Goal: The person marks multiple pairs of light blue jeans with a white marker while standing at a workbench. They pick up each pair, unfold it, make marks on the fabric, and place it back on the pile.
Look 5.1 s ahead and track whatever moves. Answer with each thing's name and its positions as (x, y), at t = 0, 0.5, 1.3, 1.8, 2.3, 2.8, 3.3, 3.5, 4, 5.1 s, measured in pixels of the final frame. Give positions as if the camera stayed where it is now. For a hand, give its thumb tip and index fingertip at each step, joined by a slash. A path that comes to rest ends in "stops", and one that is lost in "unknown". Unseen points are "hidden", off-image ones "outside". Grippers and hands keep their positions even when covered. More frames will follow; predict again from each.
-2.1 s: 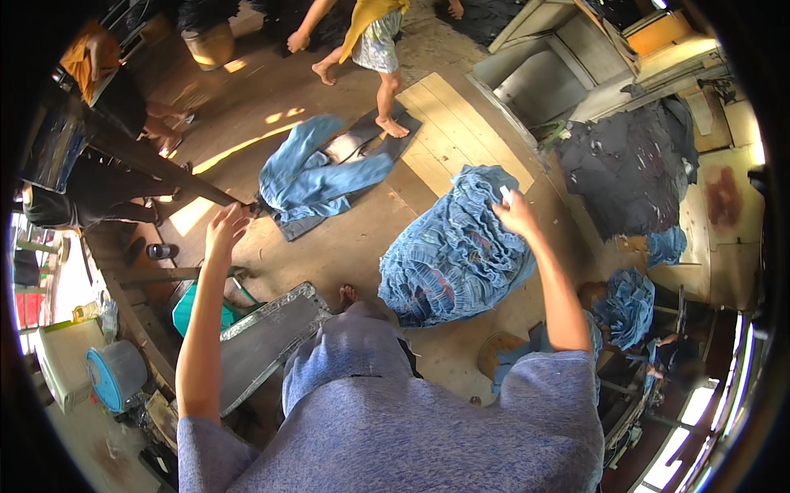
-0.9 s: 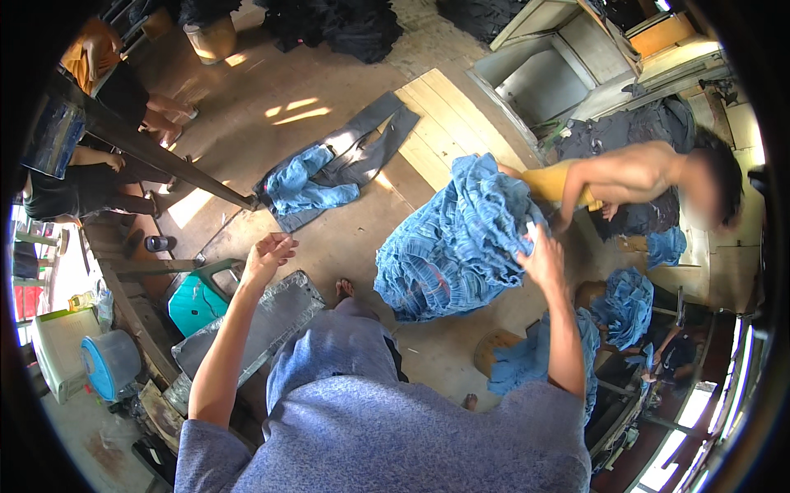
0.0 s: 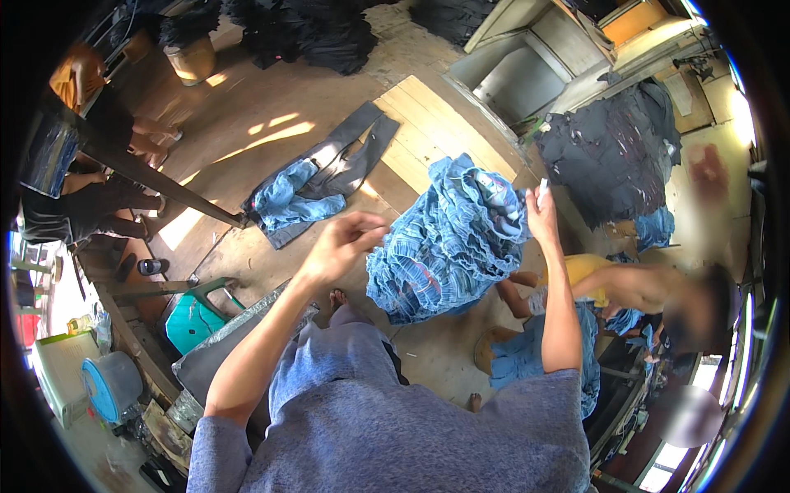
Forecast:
light blue jeans: (479, 212) (331, 185) (279, 316) (251, 348) (258, 334) (245, 343) (255, 344) (252, 344) (274, 337) (246, 333)
white marker: (543, 189) (386, 197) (308, 373) (325, 265) (321, 226) (288, 306) (341, 253) (341, 281) (326, 244) (236, 350)
left hand: (383, 231)/(387, 223) (297, 157)/(317, 155) (248, 319)/(257, 315) (195, 378)/(189, 379) (253, 359)/(226, 316) (227, 334)/(218, 321) (212, 363)/(241, 369) (195, 345)/(224, 343) (218, 358)/(177, 319) (236, 330)/(229, 324)
right hand: (526, 190)/(532, 194) (366, 203)/(376, 192) (307, 385)/(315, 370) (304, 281)/(313, 266) (309, 237)/(327, 226) (283, 306)/(292, 304) (322, 256)/(340, 266) (319, 259)/(341, 273) (316, 248)/(329, 247) (236, 348)/(233, 341)

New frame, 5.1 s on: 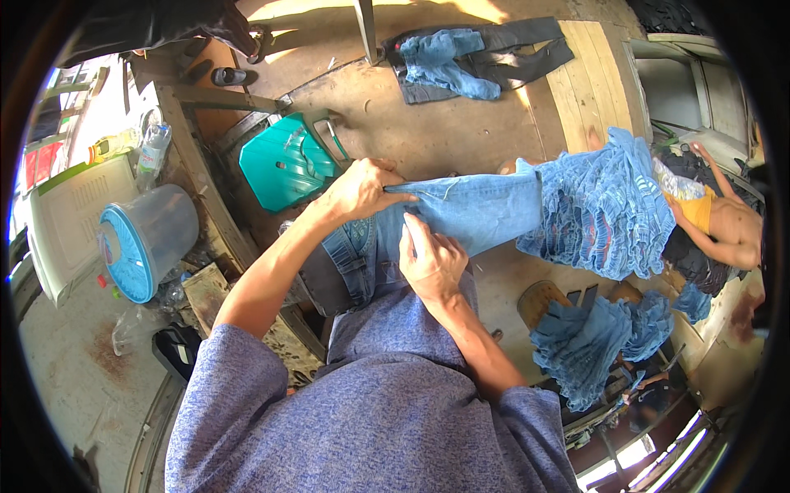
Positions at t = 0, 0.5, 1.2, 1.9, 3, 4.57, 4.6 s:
right hand: (408, 229)/(408, 218) (408, 228)/(409, 219) (412, 226)/(411, 217) (412, 224)/(414, 215) (416, 230)/(417, 221) (417, 237)/(418, 231) (417, 235)/(418, 228)

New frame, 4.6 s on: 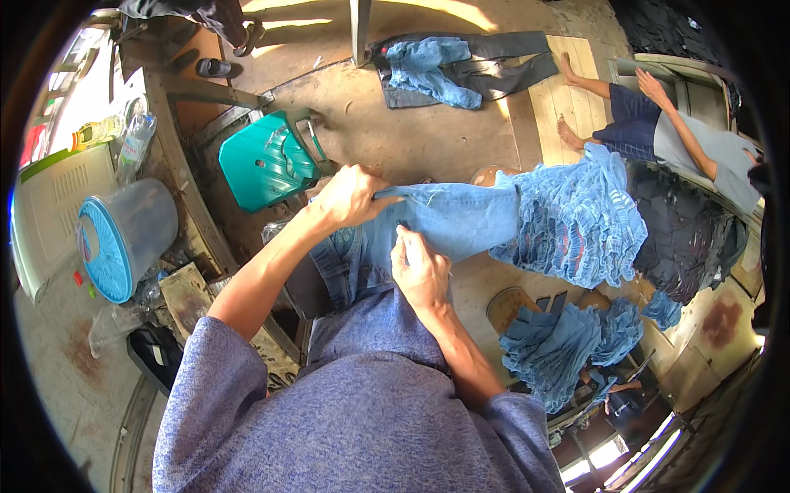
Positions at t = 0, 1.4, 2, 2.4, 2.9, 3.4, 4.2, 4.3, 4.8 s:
light blue jeans: (420, 218) (420, 213) (420, 214) (420, 237) (421, 221) stops
white marker: (400, 240) (404, 233) (402, 238) (521, 227) (527, 166) (471, 215) (462, 250) (463, 249) (462, 215)
left hand: (396, 199)/(382, 188) (397, 196)/(382, 186) (396, 195)/(381, 186) (452, 218)/(446, 169) (457, 187)/(446, 174) (462, 179)/(441, 174) stops
right hand: (399, 236)/(400, 230) (402, 233)/(405, 224) (399, 236)/(402, 227) (511, 227)/(522, 217) (514, 168)/(519, 182) (468, 217)/(476, 205) (460, 247)/(463, 236) (462, 243)/(465, 234) (460, 219)/(464, 208)

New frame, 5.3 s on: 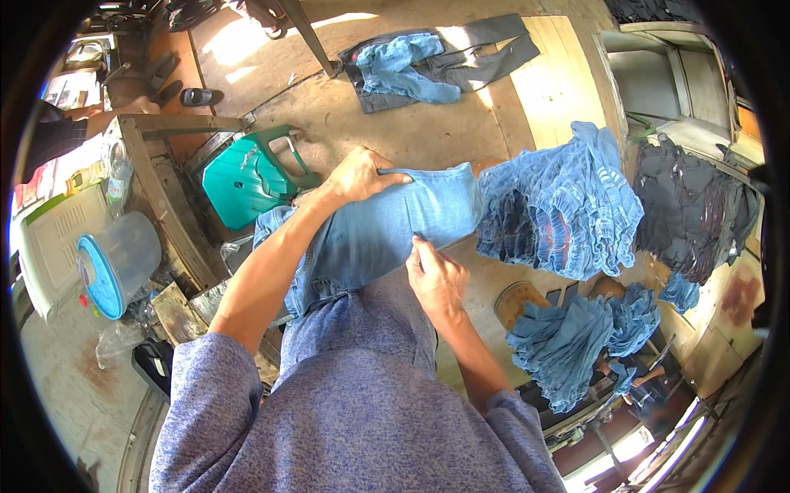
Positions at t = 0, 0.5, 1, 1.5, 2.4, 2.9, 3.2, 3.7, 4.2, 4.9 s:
white marker: (416, 250) (412, 230) (413, 231) (414, 231) (411, 231) (413, 242) (409, 229) (408, 230) (408, 232) (495, 246)
left hand: (407, 181)/(385, 181) (406, 182)/(390, 180) (407, 182)/(392, 176) (408, 183)/(392, 177) (409, 182)/(390, 178) (409, 182)/(387, 179) (410, 181)/(388, 178) (410, 183)/(392, 176) (409, 182)/(393, 178) (303, 279)/(280, 267)
right hand: (415, 243)/(416, 232) (413, 235)/(412, 224) (416, 237)/(414, 227) (418, 237)/(417, 227) (412, 233)/(412, 224) (414, 240)/(414, 230) (411, 232)/(410, 221) (410, 234)/(410, 223) (410, 235)/(409, 226) (495, 253)/(490, 243)

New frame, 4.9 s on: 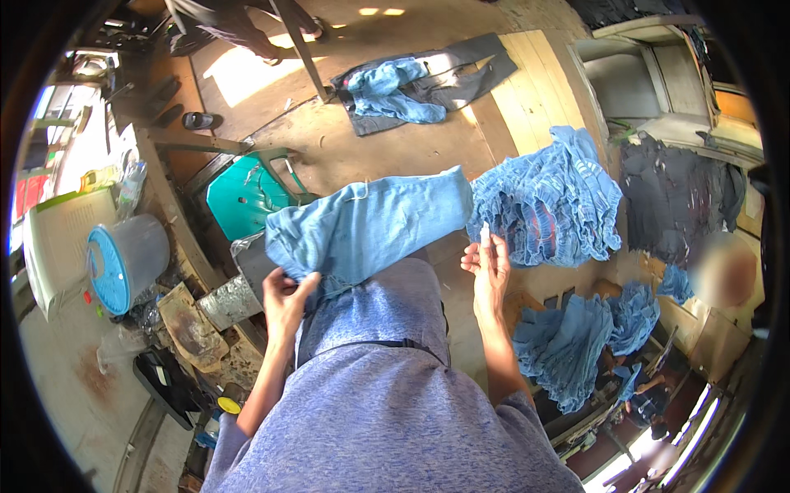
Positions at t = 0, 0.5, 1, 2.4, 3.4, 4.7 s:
white marker: (485, 234) (457, 248) (410, 263) (386, 243) (339, 285) (460, 247)
left hand: (309, 274)/(286, 267) (331, 284)/(340, 264) (326, 291)/(339, 265) (316, 297)/(332, 268) (315, 295)/(323, 279) (356, 270)/(365, 253)
right hand: (485, 240)/(480, 233) (457, 256)/(453, 247) (413, 270)/(408, 261) (370, 241)/(378, 255) (341, 284)/(348, 284) (458, 247)/(463, 248)

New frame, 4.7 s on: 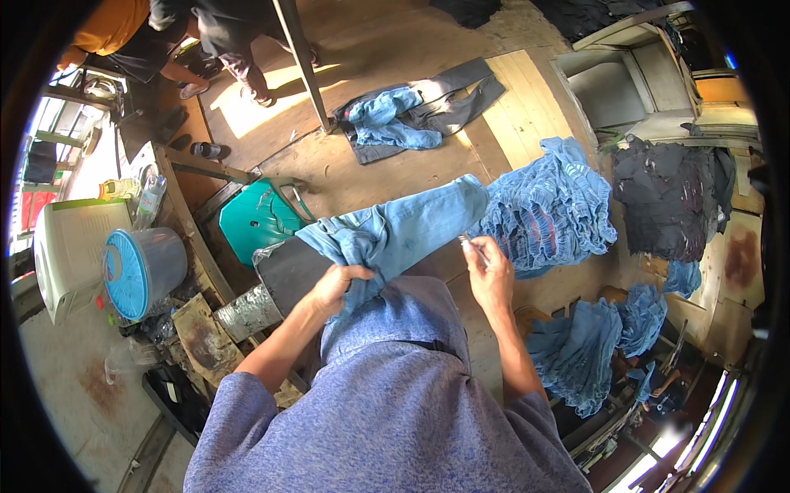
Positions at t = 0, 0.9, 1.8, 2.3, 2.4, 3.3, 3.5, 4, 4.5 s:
light blue jeans: (393, 235) (412, 229) (414, 227) (413, 227) (413, 227) (407, 229) stops
white marker: (468, 245) (453, 241) (452, 242) (452, 242) (453, 241) (439, 245) (443, 243) (431, 245) (436, 240)
left hand: (373, 275)/(379, 261) (424, 256)/(413, 250) (424, 259)/(417, 252) (418, 257)/(423, 258) (418, 256)/(425, 257) (408, 262)/(405, 254) stops
right hand: (465, 245)/(470, 247) (440, 235)/(443, 248) (440, 238)/(443, 248) (440, 238)/(445, 250) (441, 237)/(447, 249) (425, 259)/(426, 262) (425, 258)/(428, 261) (418, 259)/(421, 260) (423, 255)/(425, 253)

